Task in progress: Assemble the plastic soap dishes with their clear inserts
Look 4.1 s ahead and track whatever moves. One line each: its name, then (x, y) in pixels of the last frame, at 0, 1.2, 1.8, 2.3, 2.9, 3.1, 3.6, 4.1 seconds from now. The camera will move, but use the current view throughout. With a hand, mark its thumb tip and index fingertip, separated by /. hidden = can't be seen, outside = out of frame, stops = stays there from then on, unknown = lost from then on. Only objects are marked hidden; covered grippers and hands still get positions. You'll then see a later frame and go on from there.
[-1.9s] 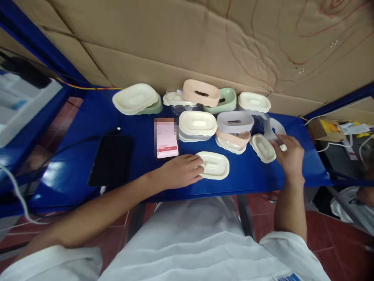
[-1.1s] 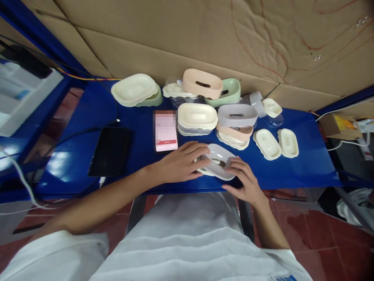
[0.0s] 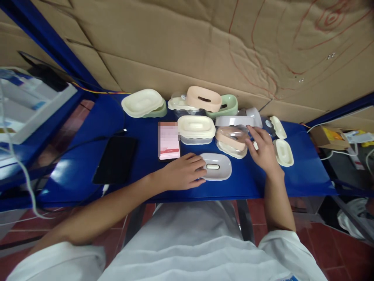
lavender slotted soap dish: (215, 166) (216, 167) (211, 166) (234, 170) (290, 129) (292, 132) stops
lavender slotted soap dish: (254, 117) (254, 117) (254, 117) (254, 117) (254, 117) (254, 117) (249, 131) (213, 171)
clear plastic lid: (237, 134) (216, 164) (212, 163) (235, 167) (290, 127) (293, 130) stops
left hand: (205, 179)/(202, 175) (202, 175)/(209, 167) (202, 175)/(204, 169) (206, 185)/(212, 168) (204, 175)/(207, 173) (205, 175)/(207, 174) (207, 175)/(211, 168) (203, 189)/(204, 180)
right hand: (247, 141)/(247, 126) (221, 184)/(223, 168) (220, 182)/(217, 169) (242, 184)/(249, 174) (287, 130)/(287, 127) (264, 130)/(267, 121) (255, 153)/(254, 145) (230, 176)/(226, 170)

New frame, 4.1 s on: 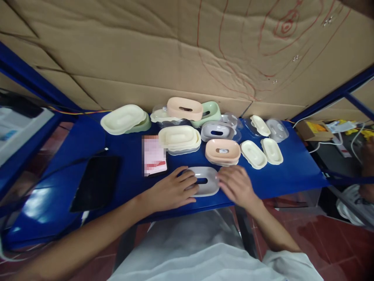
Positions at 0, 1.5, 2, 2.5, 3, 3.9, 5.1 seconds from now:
lavender slotted soap dish: (203, 180) (201, 174) (203, 179) (204, 178) (204, 176) (201, 180) (196, 185)
cream soap dish tray: (254, 155) (237, 186) hidden hidden hidden hidden hidden
cream soap dish tray: (272, 151) (272, 151) (272, 151) (266, 150) (260, 158) stops
clear plastic lid: (252, 128) (252, 128) (252, 128) (252, 128) (248, 131) (255, 147) (196, 182)
left hand: (194, 200)/(195, 190) (198, 192)/(196, 189) (201, 197)/(199, 192) (196, 190)/(199, 186) (195, 189)/(198, 185) (196, 195)/(201, 168) (193, 197)/(202, 169)
right hand: (220, 183)/(215, 177) (239, 204)/(233, 195) (214, 197)/(210, 186) (266, 150)/(273, 142) (245, 139)/(250, 133) (263, 154)/(268, 148) (206, 199)/(197, 185)

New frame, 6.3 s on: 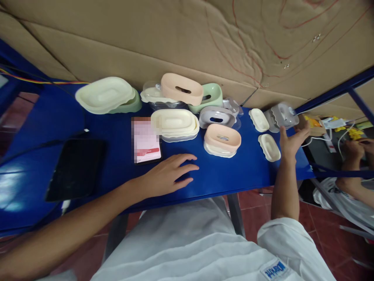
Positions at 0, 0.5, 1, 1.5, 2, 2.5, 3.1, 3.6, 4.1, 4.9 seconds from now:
lavender slotted soap dish: (217, 118) (217, 118) (217, 118) (217, 118) (217, 118) (217, 118) (220, 133) (202, 170) (203, 175) (205, 176)
peach slotted soap dish: (223, 137) (223, 137) (203, 158) (204, 167) (203, 160) (201, 169) (200, 168) (197, 186) (198, 188) (200, 192)
cream soap dish tray: (259, 119) (259, 119) (259, 119) (258, 114) (205, 177) hidden hidden hidden hidden hidden
left hand: (191, 177)/(198, 170) (190, 173)/(197, 169) (191, 171)/(190, 168) (193, 181)/(193, 179) (192, 176)/(193, 172) (190, 184)/(191, 183) (188, 178)/(193, 168) (191, 182)/(194, 166) (189, 183)/(194, 173) (193, 191)/(200, 158)
right hand: (281, 130)/(298, 123) (241, 140)/(239, 131) (220, 161)/(217, 146) (260, 126)/(261, 124) (214, 183)/(209, 180) (211, 187)/(204, 178) (228, 141)/(228, 134) (208, 192)/(203, 176) (204, 196)/(197, 182) (216, 193)/(213, 183)

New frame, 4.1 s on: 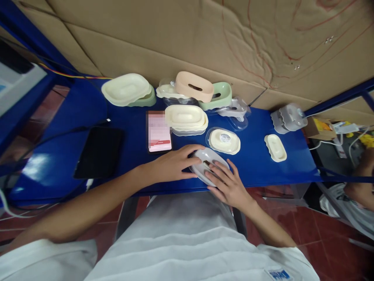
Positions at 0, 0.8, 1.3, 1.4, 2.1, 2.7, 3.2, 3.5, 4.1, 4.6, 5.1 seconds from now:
lavender slotted soap dish: (210, 166) (213, 165) (248, 129) (248, 130) (248, 130) (248, 130) (248, 130) (248, 130) (248, 130) (246, 127) (206, 157)
peach slotted soap dish: (205, 178) (207, 181) (205, 164) (204, 163) (202, 159) (204, 159) (301, 149) (293, 146) stops
cream soap dish tray: (275, 148) (275, 148) (275, 148) (275, 148) (275, 148) (275, 148) (275, 148) (275, 148) (221, 174) (204, 162) hidden
clear plastic lid: (223, 139) (223, 139) (223, 139) (222, 140) (204, 157) (205, 157) (304, 148) (295, 144) stops
left hand: (196, 174)/(201, 165) (199, 182)/(207, 151) (193, 173)/(201, 161) (193, 172)/(201, 160) (197, 171)/(203, 138) (197, 173)/(205, 143) (196, 168)/(206, 155) (196, 166)/(203, 161) (200, 181)/(212, 174) (194, 171)/(203, 161) (195, 170)/(197, 168)
right hand: (209, 187)/(203, 173) (222, 183)/(219, 173) (236, 147)/(241, 134) (227, 152)/(229, 137) (214, 171)/(208, 160) (210, 176)/(205, 165) (295, 152)/(304, 149) (282, 148)/(286, 142) (222, 192)/(215, 185) (243, 147)/(244, 140) (219, 171)/(213, 162)

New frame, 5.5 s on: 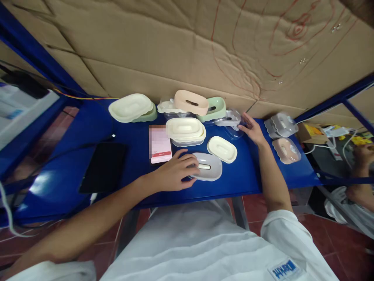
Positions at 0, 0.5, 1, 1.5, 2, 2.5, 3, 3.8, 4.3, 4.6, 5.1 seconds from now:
lavender slotted soap dish: (206, 166) (205, 165) (203, 166) (204, 168) (259, 138) (259, 133) stops
lavender slotted soap dish: (228, 119) (228, 119) (228, 119) (228, 119) (228, 119) (228, 119) (225, 146) (214, 167) (210, 167) (209, 167) (207, 169)
cream soap dish tray: (222, 149) (222, 149) (222, 149) (222, 149) (222, 149) (222, 149) (217, 165) (212, 178) hidden hidden hidden
clear plastic lid: (234, 116) (235, 124) (204, 162) (205, 165) (260, 135) (260, 130) stops
clear plastic lid: (234, 130) (234, 130) (234, 130) (234, 130) (234, 130) (234, 130) (234, 130) (234, 130) (234, 130) (240, 149) (207, 166)
left hand: (196, 176)/(198, 175) (195, 175)/(204, 158) (195, 177)/(204, 154) (195, 180)/(203, 159) (195, 173)/(204, 162) (195, 172)/(202, 165) (196, 172)/(203, 164) (201, 179)/(206, 174) (200, 178)/(202, 176) (200, 177)/(205, 163) (200, 177)/(205, 153)
right hand: (238, 126)/(243, 112) (234, 140)/(240, 122) (208, 181)/(206, 160) (208, 183)/(204, 167) (257, 145)/(266, 135) (235, 128)/(234, 123) (233, 160)/(231, 153) (221, 182)/(216, 173) (225, 173)/(225, 160) (239, 160)/(241, 146) (215, 181)/(209, 167)

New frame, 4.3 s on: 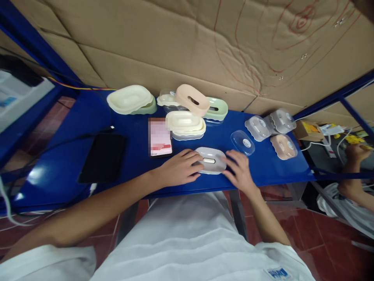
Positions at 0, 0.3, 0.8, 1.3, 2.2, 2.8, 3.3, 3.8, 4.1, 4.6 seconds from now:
lavender slotted soap dish: (210, 160) (209, 159) (206, 161) (262, 131) (264, 116) (267, 118) stops
peach slotted soap dish: (192, 100) (192, 100) (192, 100) (192, 100) (192, 100) (216, 112) (208, 153) (204, 161) (203, 161) (200, 161)
cream soap dish tray: (185, 122) (185, 122) (185, 122) (185, 122) (184, 120) (201, 143) (203, 165) hidden hidden hidden
clear plastic lid: (243, 142) (239, 143) (207, 158) (264, 129) (266, 114) (268, 116) stops
clear plastic lid: (168, 94) (168, 94) (168, 94) (168, 94) (168, 94) (168, 94) (168, 94) (168, 94) (172, 96) (215, 143)
left hand: (199, 171)/(201, 169) (199, 171)/(204, 156) (199, 170)/(205, 146) (198, 162)/(204, 151) (184, 143)/(190, 129) (191, 156)/(198, 154) (194, 166)/(198, 157) (195, 170)/(195, 165) (194, 172)/(195, 166) (196, 171)/(206, 150)
right hand: (223, 167)/(223, 155) (237, 155)/(240, 141) (213, 174)/(208, 161) (253, 145)/(263, 133) (250, 119)/(258, 108) (222, 133)/(220, 125) (216, 170)/(210, 162) (204, 134)/(196, 122) (178, 105)/(173, 91) (224, 157)/(223, 146)

